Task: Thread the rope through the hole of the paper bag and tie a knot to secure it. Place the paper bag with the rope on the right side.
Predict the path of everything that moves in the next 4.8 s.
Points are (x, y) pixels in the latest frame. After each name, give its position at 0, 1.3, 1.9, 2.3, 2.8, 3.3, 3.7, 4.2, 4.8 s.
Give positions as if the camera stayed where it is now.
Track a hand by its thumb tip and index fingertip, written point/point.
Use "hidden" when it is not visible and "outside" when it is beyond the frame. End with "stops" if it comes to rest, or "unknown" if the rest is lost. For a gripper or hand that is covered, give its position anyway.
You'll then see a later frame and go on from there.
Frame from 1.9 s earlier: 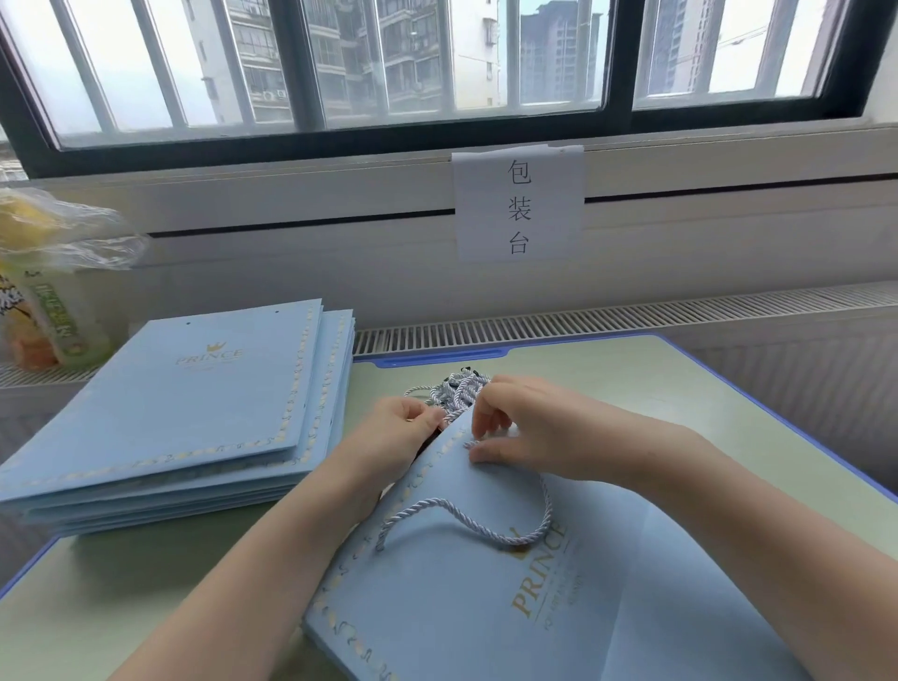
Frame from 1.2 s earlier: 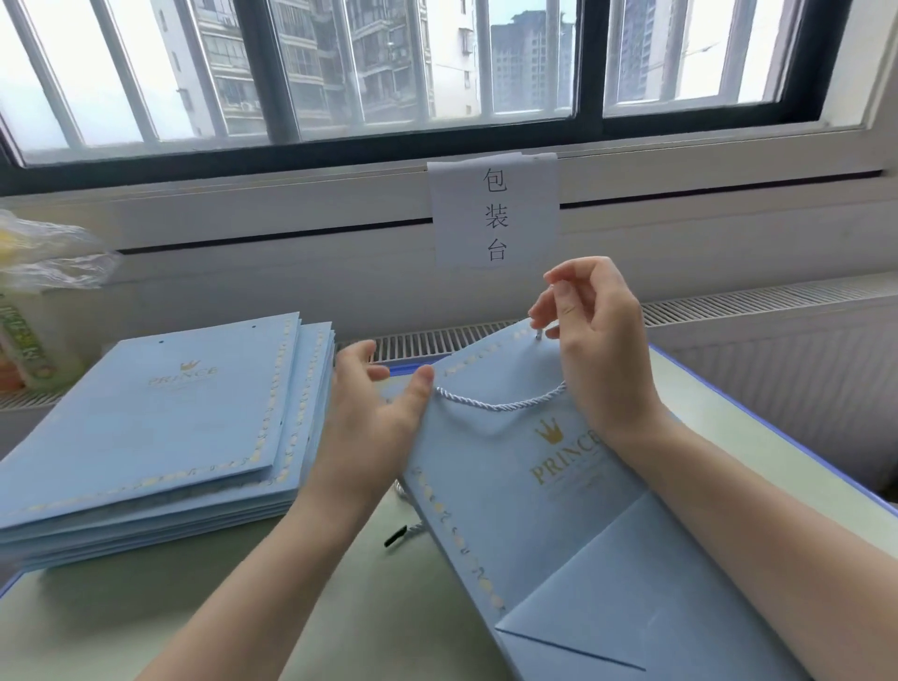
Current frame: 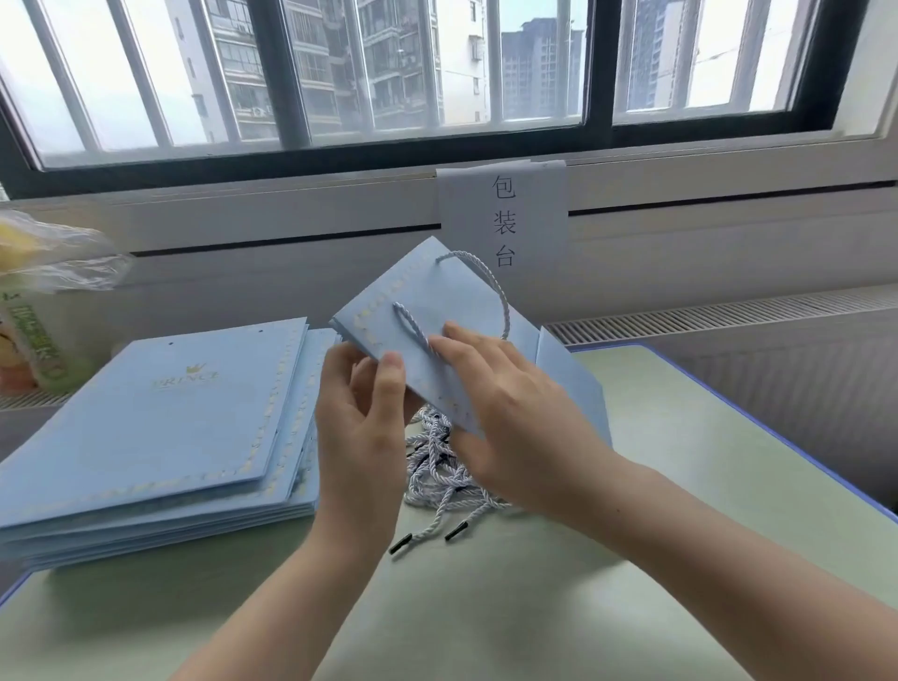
light blue paper gift bag: (477, 358) (549, 498) (565, 568) (528, 561) (555, 556) (560, 572) (546, 506) (530, 390) (438, 346)
left hand: (396, 345)/(400, 349) (404, 376)/(427, 379) (442, 429)/(446, 430) (435, 410)/(442, 415) (442, 394)/(440, 402) (455, 408)/(473, 414) (391, 368)/(406, 391) (459, 415)/(460, 393) (386, 373)/(389, 356)
right hand: (451, 416)/(435, 336) (572, 320)/(580, 369) (495, 386)/(523, 414) (452, 379)/(504, 405) (533, 328)/(568, 387) (459, 373)/(506, 406) (518, 328)/(527, 316) (606, 294)/(598, 342) (503, 412)/(477, 420)

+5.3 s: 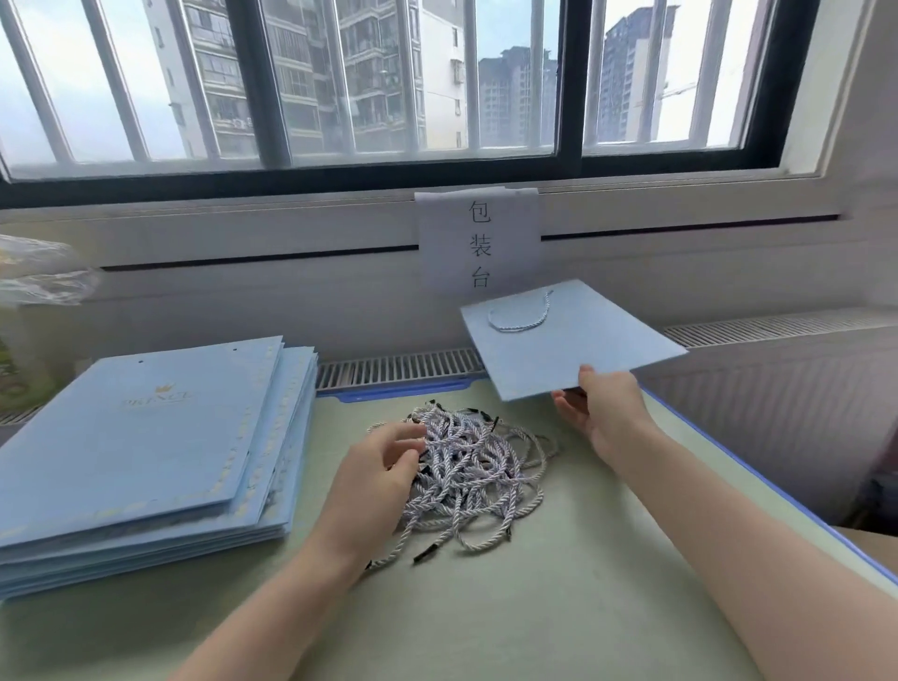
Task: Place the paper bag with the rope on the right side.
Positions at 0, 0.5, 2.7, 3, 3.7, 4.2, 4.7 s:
light blue paper gift bag: (568, 337) (572, 368) hidden (494, 451) (500, 583) (529, 595) (528, 601)
silver twisted rope with black tips: hidden hidden hidden (471, 342) (497, 354) (502, 361) (513, 489)
left hand: (413, 451)/(432, 428) (408, 457)/(439, 454) (451, 432)/(479, 418) (311, 353)/(386, 359) (382, 444)/(367, 413) (386, 478)/(424, 410) (371, 470)/(401, 446)
right hand: (577, 368)/(569, 370) (593, 397)/(584, 392) unknown

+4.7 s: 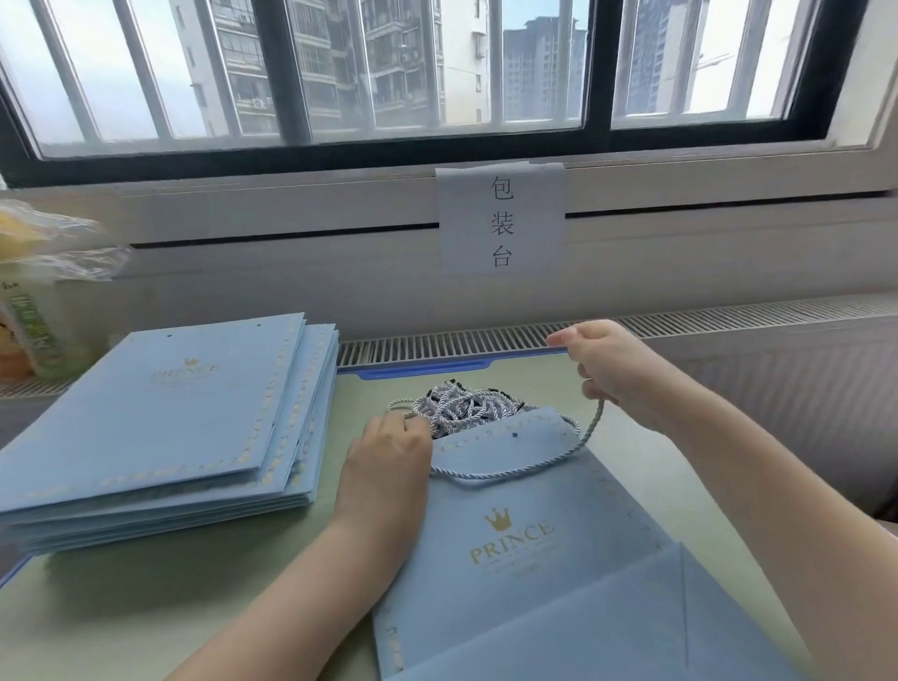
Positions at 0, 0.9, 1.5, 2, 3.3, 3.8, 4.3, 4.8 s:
light blue paper gift bag: (547, 576) (527, 608) (524, 624) (519, 623) (519, 625) (535, 607) (555, 574) (566, 561)
silver twisted rope with black tips: (533, 468) (476, 535) (446, 575) (443, 586) (448, 621) (460, 542) (471, 490) (498, 486)
left hand: (392, 445)/(422, 422) (454, 433)/(431, 442) (442, 430)/(448, 446) (431, 442)/(440, 445) (427, 498)/(446, 477) (431, 419)/(448, 425) (397, 362)/(395, 390) (405, 382)/(395, 428)
right hand: (569, 331)/(543, 340) (474, 413)/(467, 417) (451, 435)/(452, 437) (455, 429)/(458, 433) (444, 452)/(441, 450) (484, 393)/(469, 396) (511, 343)/(498, 342) (553, 383)/(547, 390)

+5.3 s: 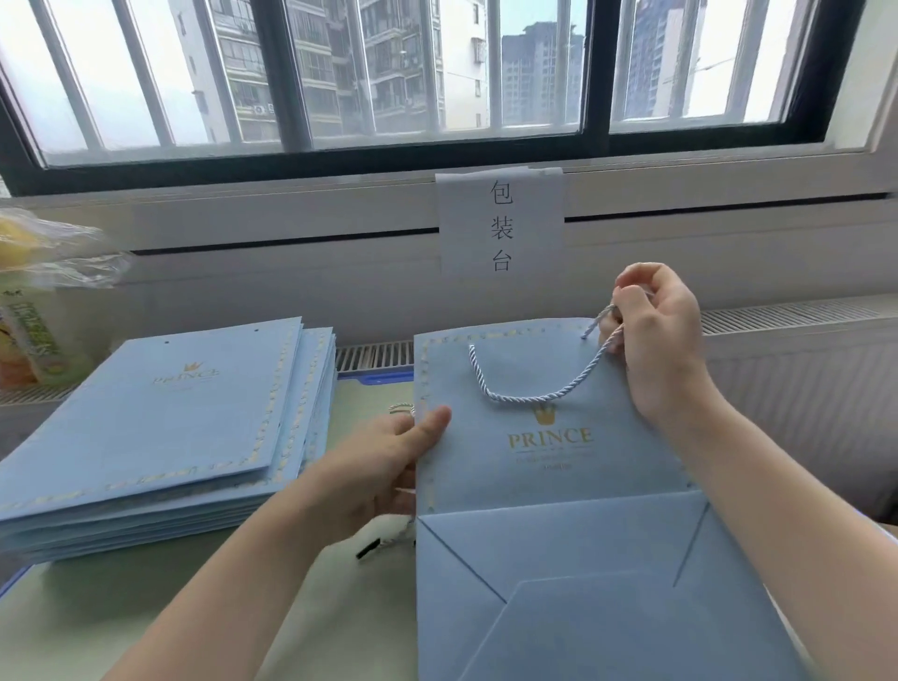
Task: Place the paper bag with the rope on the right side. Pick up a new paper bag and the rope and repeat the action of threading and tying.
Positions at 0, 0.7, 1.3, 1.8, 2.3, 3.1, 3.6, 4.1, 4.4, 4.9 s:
light blue paper gift bag: (575, 506) (404, 382) (441, 287) (581, 302) (598, 353) (573, 366) stops
light blue paper gift bag: (152, 414) (152, 414) (152, 414) (152, 414) (152, 414) (152, 414) (152, 414) (141, 423) (139, 426) (318, 402)
silver twisted rope with black tips: (547, 397) (424, 351) hidden hidden hidden hidden hidden hidden hidden hidden
silver twisted rope with black tips: hidden hidden hidden hidden hidden hidden (451, 448) (490, 350) (484, 353) (471, 437)
left hand: (451, 412)/(462, 446) (317, 344)/(338, 366) (394, 346)/(430, 348) (433, 435)/(461, 437) (438, 438)/(461, 442) (358, 412)/(379, 391) (286, 405)/(259, 394) (271, 404)/(274, 403) (260, 407)/(280, 392) (401, 491)/(425, 455)
right hand: (622, 298)/(617, 283) (465, 395)/(455, 362) (529, 343)/(533, 368) (609, 364)/(611, 349) (616, 383)/(628, 383) (444, 441)/(446, 424) (451, 431)/(451, 431) (529, 325)/(516, 328) (504, 336)/(498, 342) (470, 417)/(446, 422)

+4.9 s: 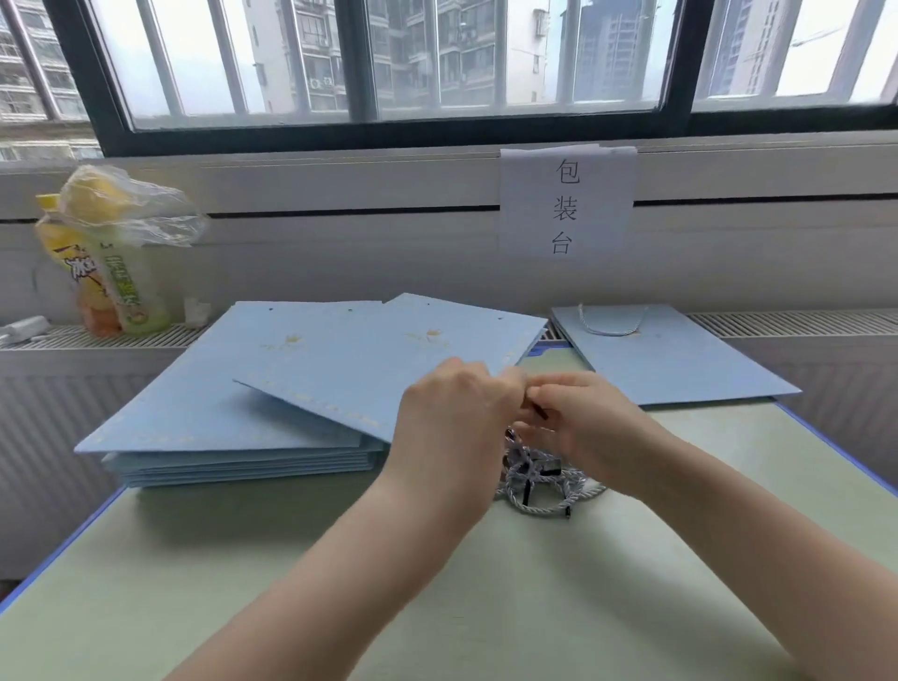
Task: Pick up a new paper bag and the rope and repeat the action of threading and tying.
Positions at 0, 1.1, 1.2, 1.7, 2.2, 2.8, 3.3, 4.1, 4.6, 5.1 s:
light blue paper gift bag: (396, 362) (613, 491) (628, 494) (655, 540) (655, 540) (655, 540) (655, 540) (655, 540) (641, 540) (640, 533)
silver twisted rope with black tips: (530, 414) (629, 323) (607, 320) (494, 417) (531, 344) (648, 447) (659, 443) (665, 448) (675, 446) (672, 428)
left hand: (459, 459)/(488, 425) (449, 368)/(429, 343) (456, 388)/(446, 362) (491, 398)/(499, 406) (443, 350)/(471, 371) (481, 385)/(520, 377) (483, 386)/(510, 382) (490, 389)/(490, 404) (499, 400)/(494, 410) (495, 408)/(499, 418)
right hand: (529, 394)/(507, 397) (662, 299)/(630, 278) (647, 266)/(600, 261) (515, 386)/(472, 366) (637, 341)/(611, 320) (488, 383)/(477, 374) (526, 370)/(517, 370) (513, 379)/(508, 384) (501, 382)/(507, 392) (507, 379)/(520, 397)

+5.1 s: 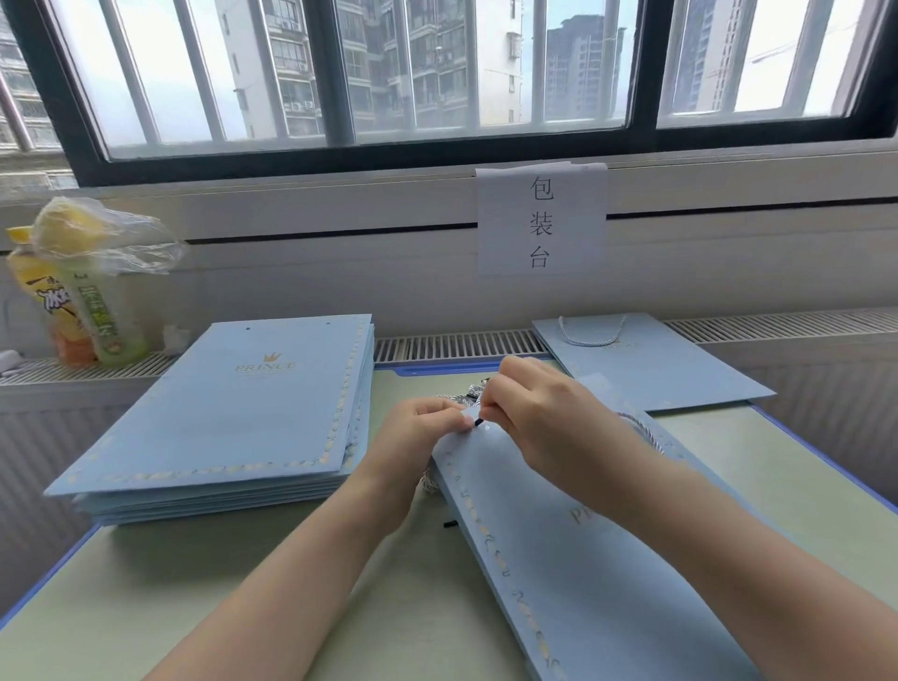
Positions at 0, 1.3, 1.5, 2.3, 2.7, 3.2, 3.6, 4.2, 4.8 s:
light blue paper gift bag: (617, 548) (616, 555) (614, 556) (609, 560) (616, 566) (610, 558) (619, 552) (596, 567) (596, 567)
silver twisted rope with black tips: (648, 438) (636, 447) (598, 502) (608, 510) (595, 507) (605, 506) (507, 394) (477, 362) (513, 408)
left hand: (476, 425)/(481, 435) (463, 409)/(459, 425) (463, 407)/(454, 427) (462, 407)/(463, 432) (478, 403)/(488, 432) (463, 393)/(426, 437) (472, 396)/(443, 427) (437, 362)/(457, 371) (457, 401)/(448, 438)
right hand: (486, 396)/(500, 413) (469, 401)/(478, 412) (464, 410)/(476, 418) (462, 435)/(461, 405) (466, 428)/(465, 405) (472, 428)/(487, 430) (505, 362)/(507, 370) (500, 384)/(496, 391) (564, 359)/(532, 362)

